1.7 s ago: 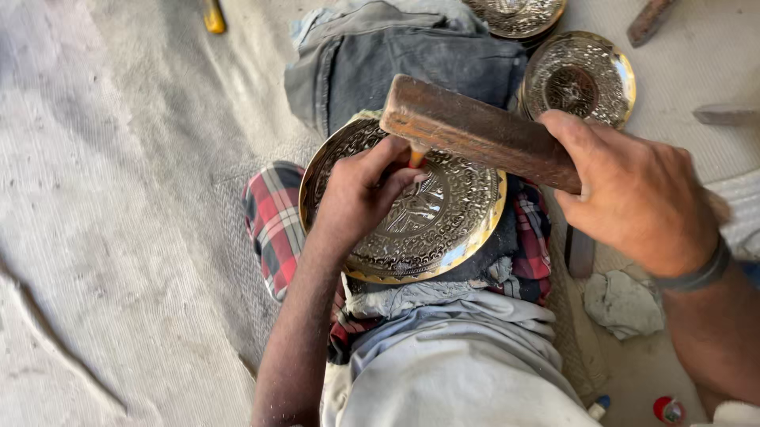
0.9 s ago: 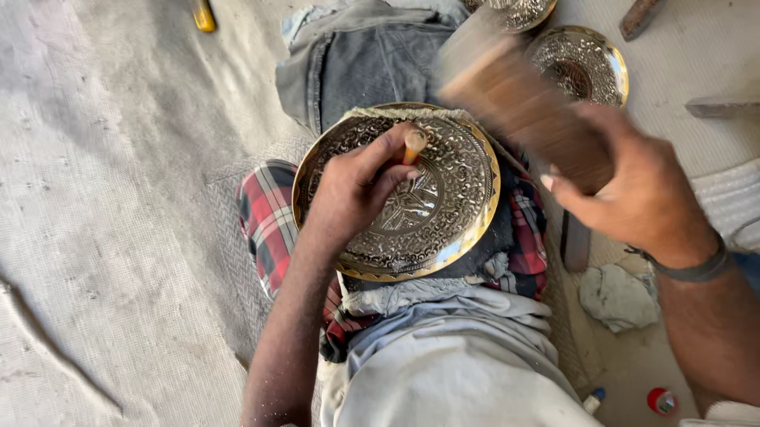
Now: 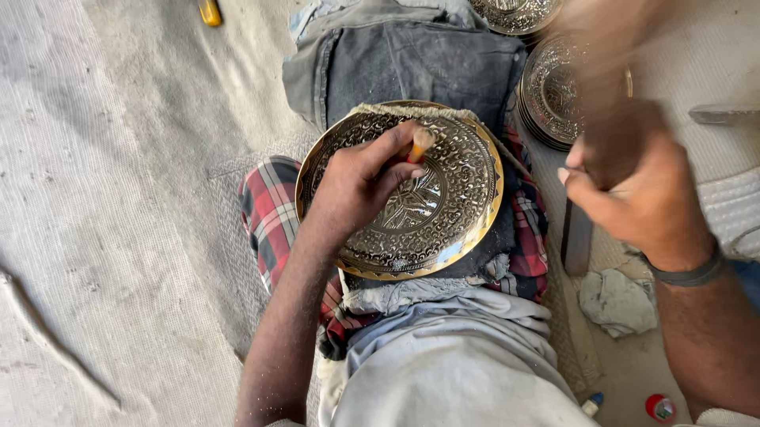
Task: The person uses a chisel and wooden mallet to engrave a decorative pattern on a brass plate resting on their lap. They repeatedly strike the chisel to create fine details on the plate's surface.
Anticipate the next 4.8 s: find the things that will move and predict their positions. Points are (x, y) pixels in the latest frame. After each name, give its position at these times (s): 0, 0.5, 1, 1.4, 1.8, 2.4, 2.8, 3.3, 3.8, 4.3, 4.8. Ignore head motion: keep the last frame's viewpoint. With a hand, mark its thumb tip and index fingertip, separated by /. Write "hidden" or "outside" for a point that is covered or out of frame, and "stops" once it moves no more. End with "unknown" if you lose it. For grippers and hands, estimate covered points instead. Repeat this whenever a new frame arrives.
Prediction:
orange-handled chisel: (418, 147) (416, 151) (416, 150) (432, 133) (447, 135) (445, 138) (442, 141) (437, 141) (430, 147) (431, 145) (430, 159)
wooden mallet: (612, 107) (540, 160) (535, 164) (542, 174) (572, 135) (561, 145) (556, 144) (615, 103) (560, 142) (646, 101) (543, 161)
left hand: (420, 176)/(413, 124) (419, 174)/(421, 122) (416, 176)/(420, 128) (434, 159)/(433, 104) (445, 162)/(454, 111) (448, 164)/(455, 110) (444, 165)/(448, 114) (435, 168)/(439, 119) (432, 171)/(438, 124) (431, 176)/(429, 127) (432, 181)/(436, 138)
right hand: (559, 170)/(583, 121) (570, 198)/(582, 127) (564, 213)/(588, 147) (539, 224)/(567, 173) (577, 177)/(608, 142) (584, 191)/(606, 124) (585, 186)/(600, 120) (577, 181)/(592, 119) (590, 171)/(601, 112) (594, 174)/(618, 113) (576, 195)/(590, 133)

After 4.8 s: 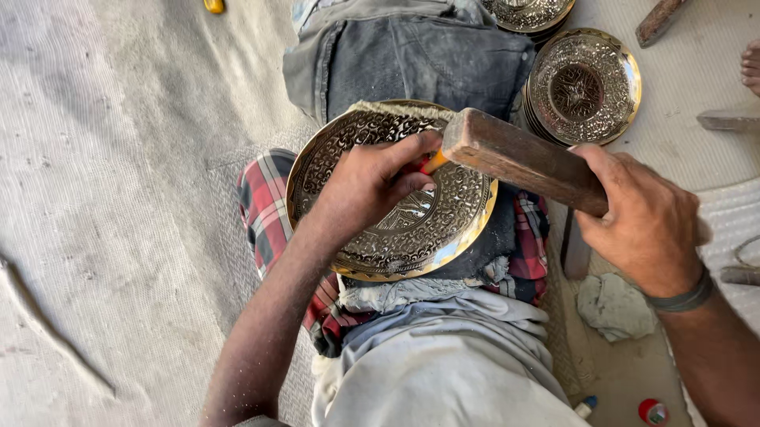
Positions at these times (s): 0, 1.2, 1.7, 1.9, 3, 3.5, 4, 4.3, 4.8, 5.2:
orange-handled chisel: (432, 163) (419, 295) hidden hidden (353, 148) (359, 158) (369, 188) (406, 217) (422, 181) (441, 174)
wooden mallet: (546, 170) hidden hidden hidden (569, 351) (569, 351) (569, 351) (569, 351) (576, 275) (750, 221)
engraved brass plate: (393, 191) (393, 191) (393, 191) (393, 191) (429, 247) (441, 240) (441, 244) (446, 232) stops
rope: (418, 110) (418, 110) (418, 110) (418, 110) (418, 110) (526, 234) (509, 196) (514, 164) stops
left hand: (433, 185)/(439, 141) (414, 316)/(414, 283) (414, 355)/(420, 332) (416, 351)/(421, 328) (354, 174)/(352, 143) (348, 177)/(337, 146) (359, 198)/(362, 174) (426, 228)/(415, 213) (447, 200)/(425, 161) (460, 195)/(436, 154)
right hand: (579, 204)/(595, 142) (546, 307)/(563, 280) (550, 319)/(570, 298) (554, 324)/(575, 305) (504, 231)/(513, 221) (489, 183)/(511, 164) (486, 155)/(484, 163) (553, 154)/(554, 144) (562, 288)/(570, 271) (622, 257)/(657, 234)

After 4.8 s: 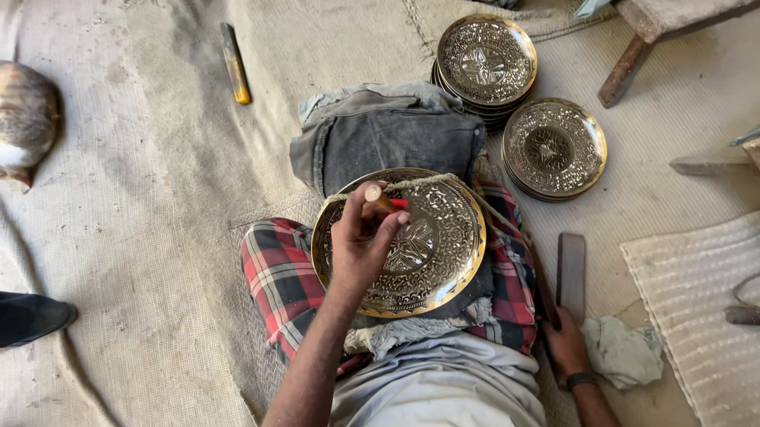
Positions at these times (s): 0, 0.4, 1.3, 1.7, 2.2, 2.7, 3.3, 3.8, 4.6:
orange-handled chisel: (381, 202) (396, 196) (412, 200) (410, 191) (410, 194) (412, 192) stops
wooden mallet: (545, 297) (634, 225) (513, 180) (514, 165) (505, 176) (546, 159) (508, 191) (532, 172) (513, 169)
left hand: (402, 216)/(382, 186) (414, 213)/(390, 180) (423, 207)/(411, 182) (420, 209)/(406, 175) (420, 207)/(405, 171) (422, 210)/(410, 177) stops
right hand: (538, 311)/(547, 297) (562, 269)/(588, 248) (563, 190)/(542, 143) (550, 198)/(557, 143) (575, 193)/(558, 151) (568, 208)/(553, 158) (561, 216)/(554, 159) (555, 216)/(554, 161) (554, 209)/(569, 147)

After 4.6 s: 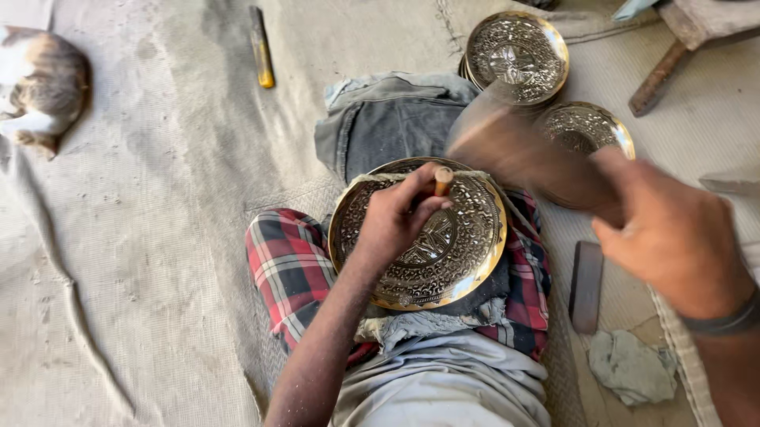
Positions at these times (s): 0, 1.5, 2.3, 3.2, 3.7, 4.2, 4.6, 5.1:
wooden mallet: (552, 166) (557, 202) (598, 165) (560, 172) (565, 199) (546, 198) (570, 170) (556, 208)
right hand: (587, 211)/(609, 146) (581, 225)/(585, 162) (581, 219)/(600, 169) (582, 215)/(601, 174) (581, 224)/(594, 163) (583, 241)/(583, 177) (586, 223)/(594, 162) (575, 240)/(588, 178)

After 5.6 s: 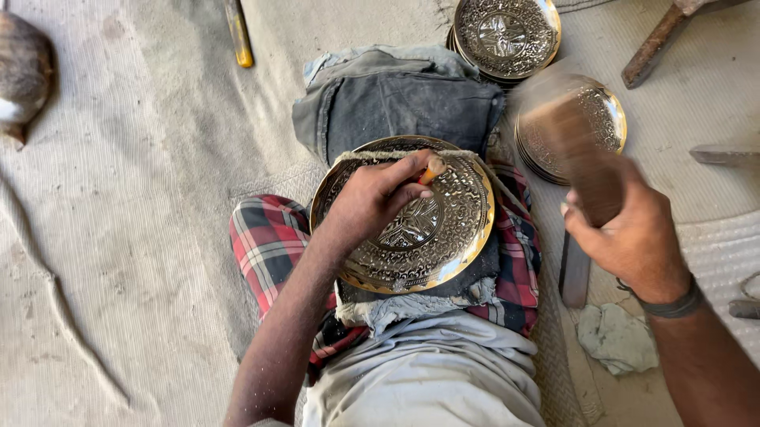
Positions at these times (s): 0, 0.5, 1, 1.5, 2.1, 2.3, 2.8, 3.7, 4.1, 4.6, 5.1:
orange-handled chisel: (429, 173) (429, 173) (433, 173) (424, 174) (427, 174) (427, 176) (423, 174) (416, 164) (453, 169) (470, 174) (460, 169)
wooden mallet: (579, 160) (550, 160) (537, 182) (577, 154) (546, 164) (530, 176) (573, 145) (581, 200) (543, 201) (586, 194) (535, 186)
left hand: (431, 195)/(433, 152) (430, 197)/(436, 155) (433, 198)/(437, 155) (428, 196)/(427, 155) (428, 195)/(432, 155) (427, 194)/(434, 158) (426, 197)/(429, 154) (427, 192)/(422, 153) (447, 188)/(463, 149) (452, 181)/(477, 158) (445, 185)/(464, 154)
right hand: (571, 213)/(590, 151) (555, 207)/(579, 171) (563, 215)/(571, 166) (563, 201)/(579, 143) (567, 209)/(583, 158) (556, 218)/(566, 166) (550, 207)/(566, 160) (524, 244)/(551, 204) (533, 244)/(561, 209) (533, 226)/(570, 195) (547, 233)/(570, 188)

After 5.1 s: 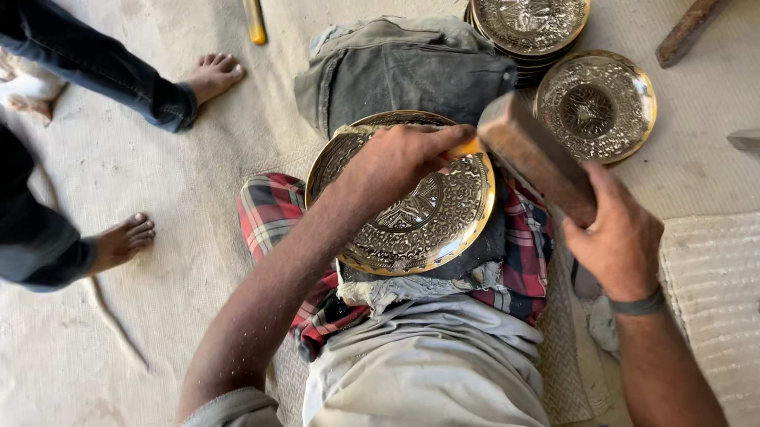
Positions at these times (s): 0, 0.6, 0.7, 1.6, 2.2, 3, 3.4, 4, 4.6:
orange-handled chisel: (464, 148) (410, 150) (409, 142) (430, 147) (423, 145) (427, 148) (427, 151) (425, 150) (396, 142)
wooden mallet: (546, 166) (541, 154) (554, 126) (553, 155) (551, 155) (581, 124) (548, 141) (531, 165) (562, 167)
left hand: (448, 165)/(469, 132) (421, 164)/(406, 129) (423, 159)/(404, 123) (435, 168)/(436, 126) (424, 167)/(423, 124) (429, 172)/(429, 129) (429, 171)/(432, 130) (426, 173)/(429, 132) (410, 159)/(390, 128)
right hand: (558, 216)/(583, 168) (582, 184)/(571, 116) (573, 189)/(575, 109) (574, 172)/(595, 121) (573, 190)/(584, 119) (582, 182)/(600, 133) (574, 194)/(588, 146) (558, 199)/(571, 156) (502, 222)/(532, 196)

